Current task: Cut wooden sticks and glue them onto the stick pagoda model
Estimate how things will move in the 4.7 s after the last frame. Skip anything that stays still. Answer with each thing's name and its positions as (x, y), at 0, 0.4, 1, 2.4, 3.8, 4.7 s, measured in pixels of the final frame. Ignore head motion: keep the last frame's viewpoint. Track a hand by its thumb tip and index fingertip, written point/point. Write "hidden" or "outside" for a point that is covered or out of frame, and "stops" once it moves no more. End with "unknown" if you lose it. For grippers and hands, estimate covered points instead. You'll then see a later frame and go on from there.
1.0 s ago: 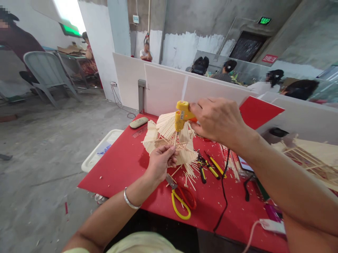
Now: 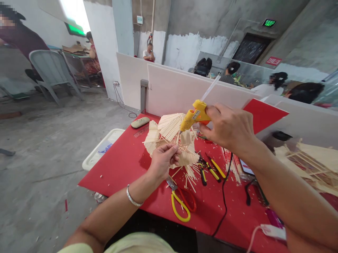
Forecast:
yellow hot glue gun: (194, 115) (197, 118) (198, 119) (195, 123) (199, 125) (199, 120)
right hand: (203, 122)/(206, 112) (206, 125)/(208, 116) (209, 126)/(211, 118) (207, 128)/(206, 121) (209, 131)/(210, 125) (210, 127)/(210, 117)

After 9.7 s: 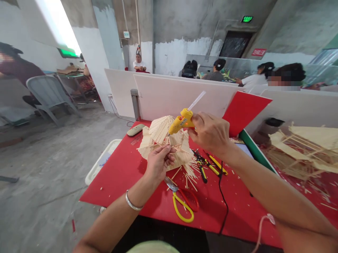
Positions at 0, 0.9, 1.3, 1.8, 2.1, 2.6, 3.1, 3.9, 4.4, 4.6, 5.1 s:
right hand: (192, 126)/(191, 117) (194, 127)/(192, 117) (195, 126)/(193, 117) stops

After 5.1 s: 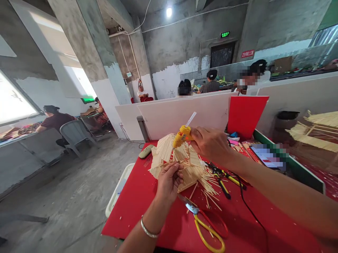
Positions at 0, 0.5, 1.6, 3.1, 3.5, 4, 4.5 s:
yellow hot glue gun: (183, 136) (184, 136) (183, 131) stops
right hand: (193, 138)/(191, 133) (195, 139)/(192, 133) (193, 134)/(191, 128) stops

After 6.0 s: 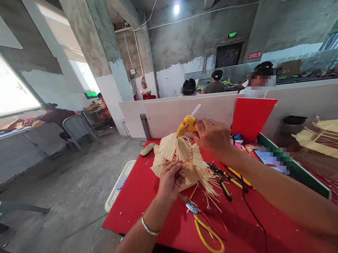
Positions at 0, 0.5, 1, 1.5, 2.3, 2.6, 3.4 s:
yellow hot glue gun: (187, 125) (188, 123) (188, 127) (189, 130) (190, 134) stops
right hand: (197, 129)/(196, 122) (196, 128)/(196, 121) (198, 131)/(197, 123) (198, 135)/(198, 127) (200, 138)/(199, 131) (199, 141)/(198, 133) (200, 141)/(198, 133)

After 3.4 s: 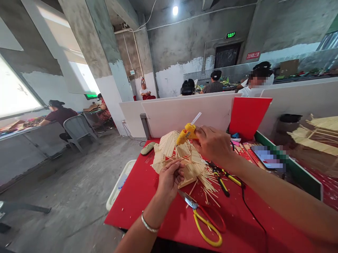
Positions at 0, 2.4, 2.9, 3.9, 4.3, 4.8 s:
yellow hot glue gun: (187, 133) (254, 211) stops
scissors with red and yellow handles: (199, 214) (199, 214) (195, 207) (177, 206) stops
left hand: (180, 163)/(180, 160) (165, 220)/(171, 212) (190, 207)/(193, 209) (184, 205)/(186, 202) (184, 204)/(187, 199) (180, 204)/(183, 200)
right hand: (197, 138)/(195, 130) (222, 217)/(220, 208) (210, 227)/(204, 207) (206, 221)/(206, 218) (198, 202)/(194, 199) (192, 198)/(193, 199)

